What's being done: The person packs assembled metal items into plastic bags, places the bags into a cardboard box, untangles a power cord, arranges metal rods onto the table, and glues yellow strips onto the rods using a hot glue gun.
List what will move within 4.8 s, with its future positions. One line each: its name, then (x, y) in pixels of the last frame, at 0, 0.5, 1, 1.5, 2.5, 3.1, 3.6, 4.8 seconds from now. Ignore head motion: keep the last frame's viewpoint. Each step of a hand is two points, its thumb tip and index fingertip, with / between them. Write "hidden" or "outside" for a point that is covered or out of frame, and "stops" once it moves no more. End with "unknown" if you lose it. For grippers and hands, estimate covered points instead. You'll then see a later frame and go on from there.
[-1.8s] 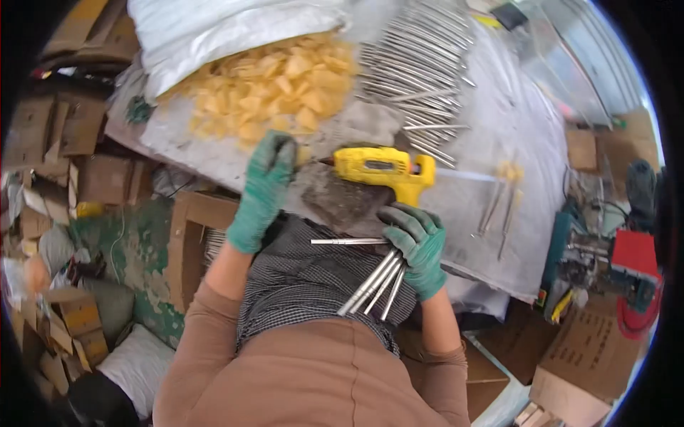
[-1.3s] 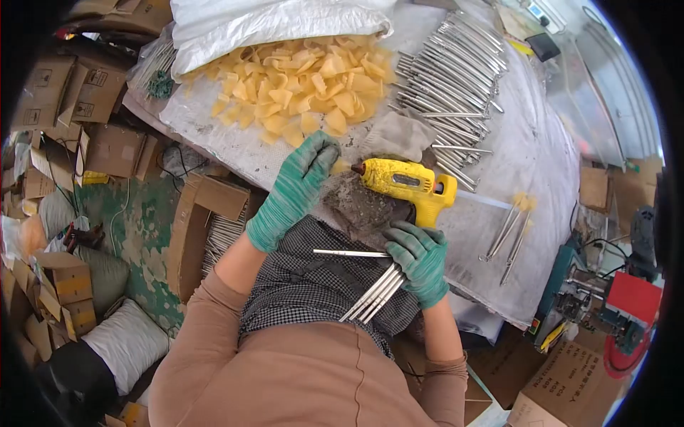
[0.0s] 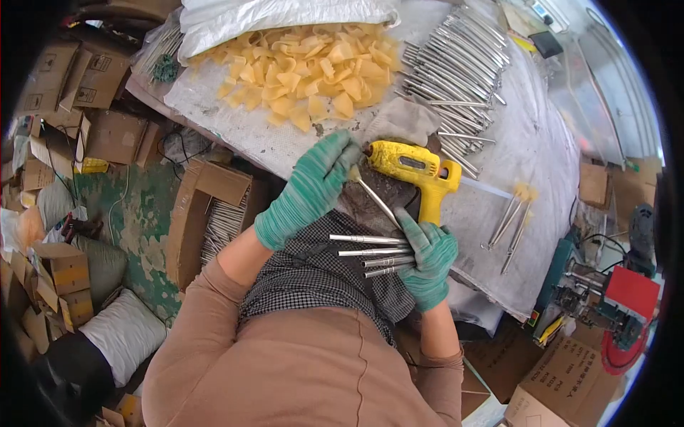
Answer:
handful of metal rods: (383, 257) (471, 253) (424, 267) (381, 266) (385, 241) (392, 259) (517, 245) (424, 266)
metal rod: (379, 204) (477, 215) (499, 223) (499, 223) (499, 223) (499, 223) hidden hidden
metal rod: (370, 239) (366, 236) (363, 233) (360, 231) (380, 187) (391, 209) (499, 214) (499, 214)
metal rod: hidden hidden hidden hidden (373, 231) (381, 247) hidden (378, 216)
yellow strip: (354, 174) (480, 177) (513, 191) (513, 191) (513, 191) (513, 191) hidden hidden
yellow strip: hidden hidden (325, 109) (345, 141) (344, 148) (374, 182) (513, 173) (513, 173)
yellow strip: hidden hidden hidden hidden (297, 127) (297, 127) (301, 131) (347, 146)
left hand: (349, 150)/(350, 152) (328, 113)/(326, 93) (306, 120)/(326, 101) (338, 128)/(336, 124) (336, 132)/(341, 134) (369, 161)/(374, 156) (293, 115)/(281, 105) (338, 130)/(341, 130)
right hand: (391, 243)/(401, 206) (467, 244)/(479, 225) (423, 235)/(434, 226) (387, 238)/(396, 226) (400, 230)/(406, 205) (397, 241)/(408, 228) (504, 240)/(515, 227) (408, 228)/(412, 214)

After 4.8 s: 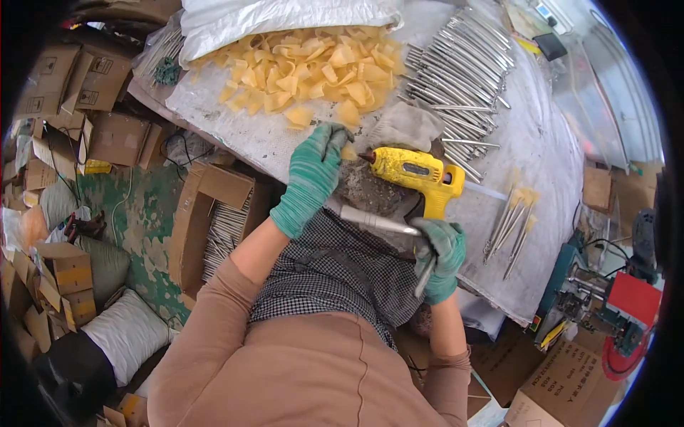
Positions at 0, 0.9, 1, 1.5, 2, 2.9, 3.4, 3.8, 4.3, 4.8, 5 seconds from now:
handful of metal rods: (425, 274) (415, 265) (418, 264) (517, 259) (391, 280) (389, 286) (389, 253) (392, 268) (506, 245) (374, 241) (376, 238)
metal rod: (381, 222) (394, 212) (395, 212) (496, 231) (496, 231) (496, 231) (496, 231) (496, 231) hidden hidden hidden
metal rod: hidden hidden hidden hidden (372, 244) (367, 240) (384, 192) (389, 214) (506, 226) stops
yellow strip: (348, 153) (374, 186) (377, 189) (510, 197) stops
yellow strip: (298, 117) (298, 117) (298, 117) (304, 118) (338, 139) (356, 150) (351, 158) (371, 183) (518, 201) stops
yellow strip: (347, 113) (347, 113) (347, 113) (347, 113) (347, 113) (347, 113) (347, 113) (347, 113) (354, 114) (341, 121) (343, 152)
left hand: (340, 136)/(343, 135) (365, 161)/(365, 153) (371, 166)/(369, 158) (291, 119)/(305, 101) (328, 129)/(332, 122) (346, 138)/(349, 130) (342, 140)/(351, 139) (361, 163)/(370, 157) (336, 118)/(350, 99) (331, 121)/(338, 113) (331, 144)/(342, 134)
right hand: (409, 235)/(414, 221) (410, 241)/(413, 225) (411, 243)/(414, 227) (503, 251)/(511, 244) (393, 246)/(404, 235) (389, 252)/(398, 239) (401, 227)/(409, 214) (394, 238)/(405, 231) (487, 243)/(503, 236) (395, 246)/(398, 230) (394, 245)/(399, 229)

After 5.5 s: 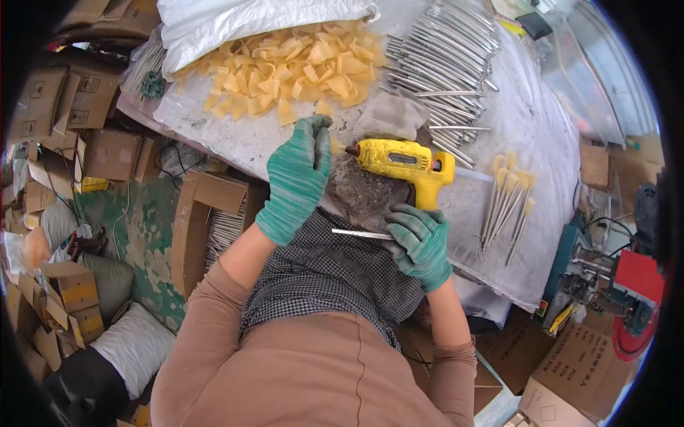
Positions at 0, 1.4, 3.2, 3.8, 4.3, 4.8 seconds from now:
yellow strip: (337, 145) (499, 170) hidden hidden hidden hidden
bunch of metal rods: hidden (460, 144) (447, 134) (446, 123) (473, 140) (524, 120)
left hand: (323, 136)/(324, 125) (393, 236)/(405, 215) (289, 236)/(298, 237) (292, 233)/(296, 228) (270, 194)/(276, 187) (223, 206)/(236, 197)
right hand: (384, 242)/(391, 228) (468, 224)/(498, 208) (449, 147)/(448, 114) (448, 136)/(445, 119) (461, 135)/(460, 122) (508, 116)/(519, 117)

